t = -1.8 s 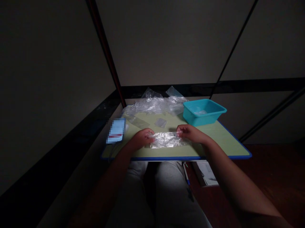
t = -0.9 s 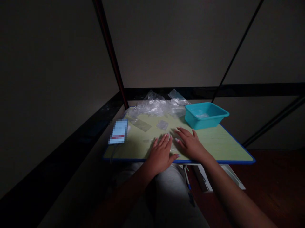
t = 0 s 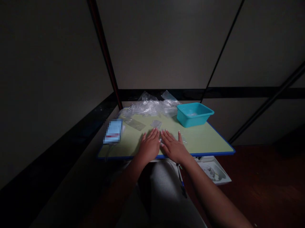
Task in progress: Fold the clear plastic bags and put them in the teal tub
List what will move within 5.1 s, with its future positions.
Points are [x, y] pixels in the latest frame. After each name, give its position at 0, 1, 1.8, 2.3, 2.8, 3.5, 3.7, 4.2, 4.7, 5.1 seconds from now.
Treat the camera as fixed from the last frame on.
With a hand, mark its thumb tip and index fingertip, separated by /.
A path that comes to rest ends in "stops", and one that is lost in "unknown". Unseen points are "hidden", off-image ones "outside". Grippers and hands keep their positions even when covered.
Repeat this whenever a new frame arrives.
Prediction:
clear plastic bag: [161, 142] [168, 139] [168, 140] [172, 134] [171, 133] [154, 140] [153, 141] [158, 142] [160, 142] [161, 141]
left hand: [159, 141]/[161, 132] [160, 144]/[161, 144] [161, 148]/[163, 146] [164, 150]/[167, 144] [171, 153]/[172, 143] [148, 131]/[152, 133] [149, 130]/[152, 133] [153, 139]/[152, 133] [167, 155]/[161, 139] [168, 158]/[165, 141]
right hand: [162, 144]/[160, 133] [178, 132]/[179, 131] unknown

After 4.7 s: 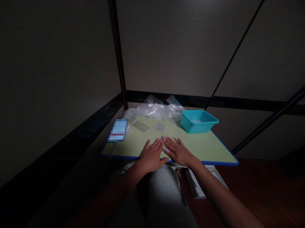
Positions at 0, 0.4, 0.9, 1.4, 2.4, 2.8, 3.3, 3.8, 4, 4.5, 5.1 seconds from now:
clear plastic bag: [163, 146] [164, 145] [165, 144] [167, 142] [170, 143] [169, 143] [168, 139] [167, 144] [165, 145] [164, 145] [173, 145]
left hand: [169, 159]/[165, 143] [170, 162]/[168, 145] [169, 159]/[166, 143] [170, 148]/[167, 138] unknown
right hand: [167, 151]/[164, 140] [170, 147]/[170, 136] [169, 149]/[167, 139] [170, 148]/[169, 138] [182, 156]/[176, 147] [180, 152]/[174, 148] [182, 130]/[177, 135] [178, 139]/[177, 139] [173, 146]/[172, 135] [165, 154]/[166, 140] [172, 159]/[173, 142]

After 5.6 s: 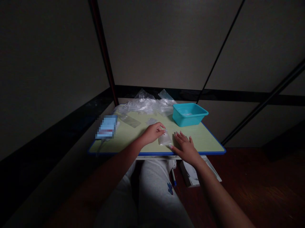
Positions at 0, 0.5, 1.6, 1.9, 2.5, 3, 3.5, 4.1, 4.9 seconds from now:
left hand: [165, 132]/[165, 130] [152, 135]/[156, 122] [157, 133]/[163, 125] [159, 132]/[164, 127] [160, 135]/[166, 125] [164, 139]/[169, 128] [165, 135]/[167, 127] [165, 135]/[163, 134] [163, 135]/[162, 134]
right hand: [171, 147]/[173, 135] [173, 154]/[170, 150] [173, 154]/[169, 149] [172, 153]/[168, 146] [171, 151]/[166, 146] [171, 152]/[167, 146] [171, 152]/[167, 146] [171, 153]/[169, 143] [170, 151]/[167, 143]

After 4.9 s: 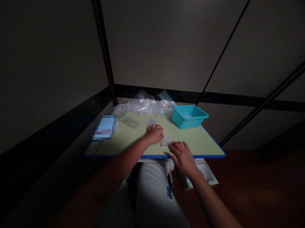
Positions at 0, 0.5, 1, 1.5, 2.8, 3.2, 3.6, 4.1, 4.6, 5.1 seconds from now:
clear plastic bag: [165, 141] [165, 140] [165, 140] [164, 139] [162, 139] [162, 141] [163, 140] [165, 139] [178, 132] [210, 115]
left hand: [163, 136]/[162, 136] [162, 135]/[161, 135] [162, 154]/[166, 145] [162, 157]/[166, 145] [164, 157]/[166, 146] [159, 147]/[159, 147] [160, 148]/[161, 143] [162, 136]/[164, 137] [177, 124]/[178, 126] [184, 121]/[186, 118]
right hand: [170, 153]/[167, 145] [171, 154]/[167, 144] [169, 155]/[167, 144] [169, 156]/[168, 143] [166, 144]/[164, 133] [166, 144]/[165, 133] [166, 143]/[166, 133] [166, 143]/[166, 133] [185, 129]/[181, 130] [215, 111]/[217, 115]

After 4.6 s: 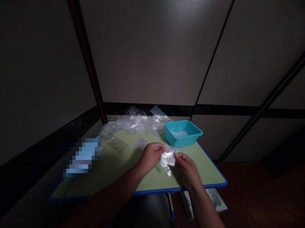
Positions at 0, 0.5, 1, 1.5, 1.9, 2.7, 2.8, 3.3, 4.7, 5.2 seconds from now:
clear plastic bag: [168, 158] [203, 135] [179, 131] [171, 139] [172, 140] [172, 141] [171, 141] [169, 141] stops
teal plastic tub: [183, 133] [181, 134] [178, 143] stops
left hand: [167, 148]/[168, 151] [176, 142]/[178, 137] [165, 146]/[161, 133] [160, 142]/[159, 132] [161, 143]/[159, 133] stops
right hand: [175, 154]/[173, 154] [207, 131]/[210, 135] [180, 127]/[185, 130] [169, 139]/[172, 140] [170, 141]/[173, 143] [171, 144]/[172, 139] [171, 144]/[171, 140] [170, 146]/[168, 145] [174, 148]/[167, 149] [174, 149]/[167, 149]

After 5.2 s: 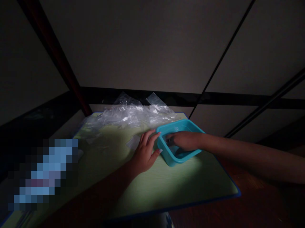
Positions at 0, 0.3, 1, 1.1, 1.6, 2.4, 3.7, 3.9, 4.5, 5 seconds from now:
clear plastic bag: [171, 143] [170, 144] [170, 143] [170, 144] [171, 142] [172, 144] [174, 142] [175, 140] [177, 139] [181, 142]
left hand: [161, 149]/[161, 134] [160, 149]/[161, 134] [161, 149]/[161, 134] [161, 150]/[161, 134] [161, 149]/[161, 134] [162, 150]/[162, 133] [163, 151]/[162, 134] [163, 150]/[162, 134] [164, 151]/[162, 133] [157, 141]/[152, 126]
right hand: [177, 151]/[169, 150] [175, 148]/[173, 150] [170, 149]/[173, 146] [172, 151]/[172, 147] [174, 139]/[173, 140] [175, 153]/[169, 145] [176, 144]/[169, 141] [175, 140]/[171, 141] [178, 139]/[171, 135] [180, 161]/[175, 151]

